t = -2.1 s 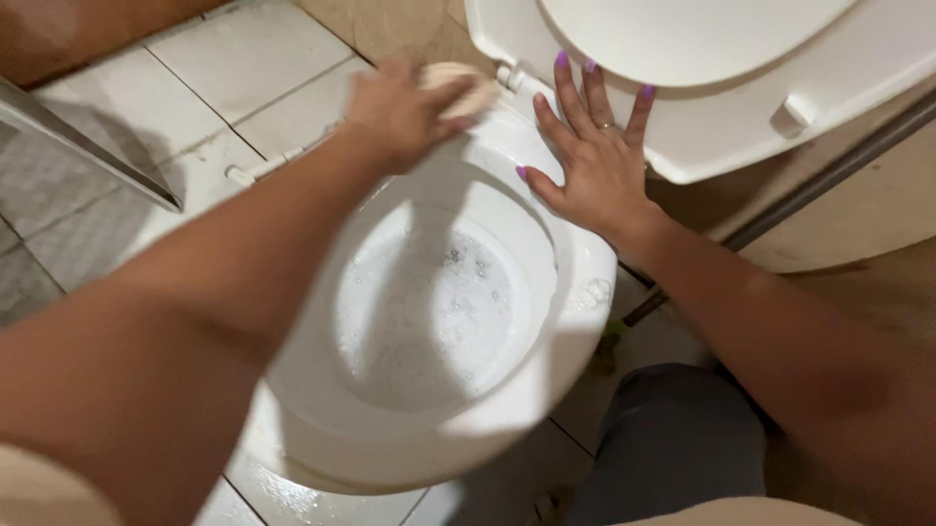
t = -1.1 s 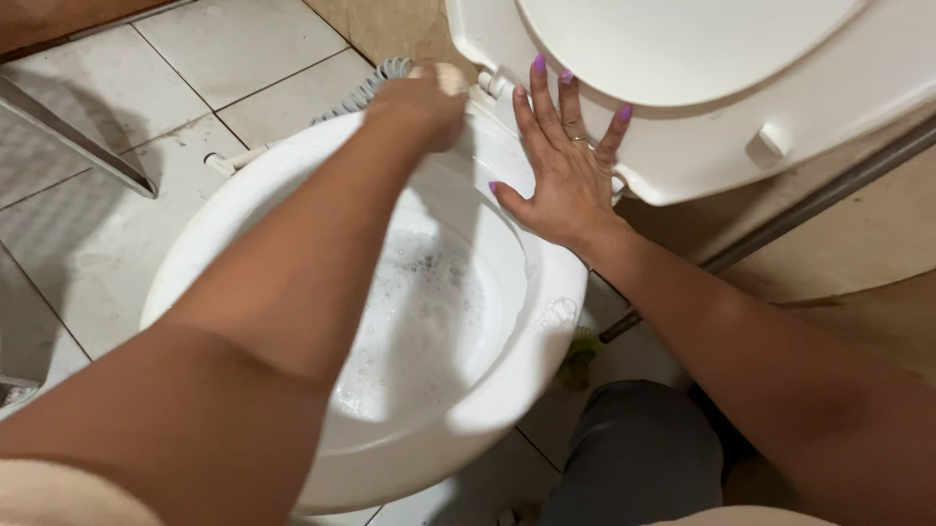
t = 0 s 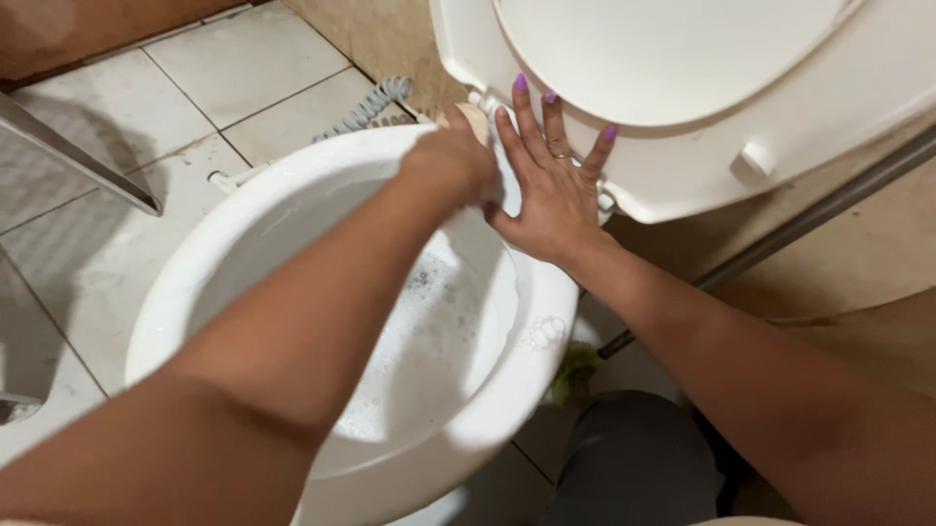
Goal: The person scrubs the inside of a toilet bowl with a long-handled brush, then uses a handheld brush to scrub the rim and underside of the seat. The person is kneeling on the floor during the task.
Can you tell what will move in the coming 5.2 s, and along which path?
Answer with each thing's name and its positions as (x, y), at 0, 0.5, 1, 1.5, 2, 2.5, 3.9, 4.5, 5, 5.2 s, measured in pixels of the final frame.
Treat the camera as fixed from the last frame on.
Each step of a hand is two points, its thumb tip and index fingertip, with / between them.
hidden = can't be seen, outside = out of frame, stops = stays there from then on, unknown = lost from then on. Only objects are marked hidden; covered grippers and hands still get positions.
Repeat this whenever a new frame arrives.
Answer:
beige handheld scrub brush: (471, 126) (482, 139) (357, 131) (249, 318) (300, 415) (141, 397) (458, 206) (475, 203) (562, 201) (561, 229)
left hand: (483, 190)/(439, 109) (502, 177)/(461, 115) (371, 171)/(370, 108) (256, 361)/(267, 276) (293, 446)/(306, 367) (261, 413)/(264, 351) (431, 165)/(466, 62) (397, 179)/(460, 60) (400, 184)/(465, 66) (394, 179)/(459, 66)
right hand: (489, 213)/(505, 110) (486, 207)/(512, 112) (489, 210)/(509, 115) (493, 211)/(504, 125) (489, 212)/(502, 125) (491, 214)/(506, 129) (479, 213)/(498, 181) (491, 206)/(502, 174) (584, 166)/(599, 152) (540, 187)/(570, 156)

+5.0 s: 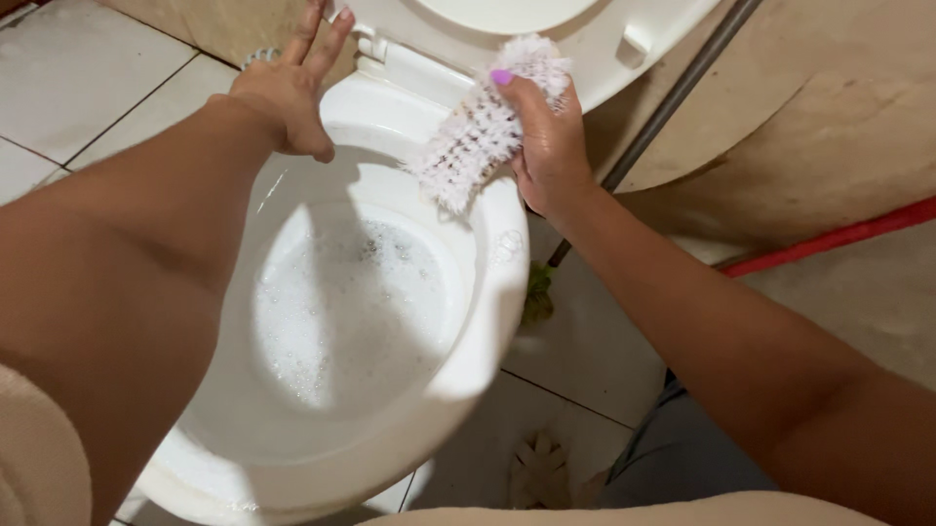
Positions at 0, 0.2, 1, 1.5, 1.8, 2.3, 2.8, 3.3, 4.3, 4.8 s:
beige handheld scrub brush: (488, 126) (498, 148) (457, 166) (467, 129) (462, 127) (469, 123) (447, 96) (427, 72) (463, 88) (468, 279)
left hand: (317, 159)/(347, 12) (309, 154)/(340, 14) (305, 155)/(336, 15) (345, 16)/outside (420, 77)/outside (407, 86)/outside (431, 89)/outside (402, 82)/outside (323, 33)/outside (285, 147)/(293, 100)
right hand: (500, 82)/(509, 68) (467, 110)/(486, 73) (448, 206)/(428, 148) (467, 158)/(462, 100) (455, 155)/(452, 99) (513, 172)/(458, 141) (453, 101)/(423, 72) (449, 111)/(420, 84) (495, 145)/(453, 94) (504, 310)/(439, 257)

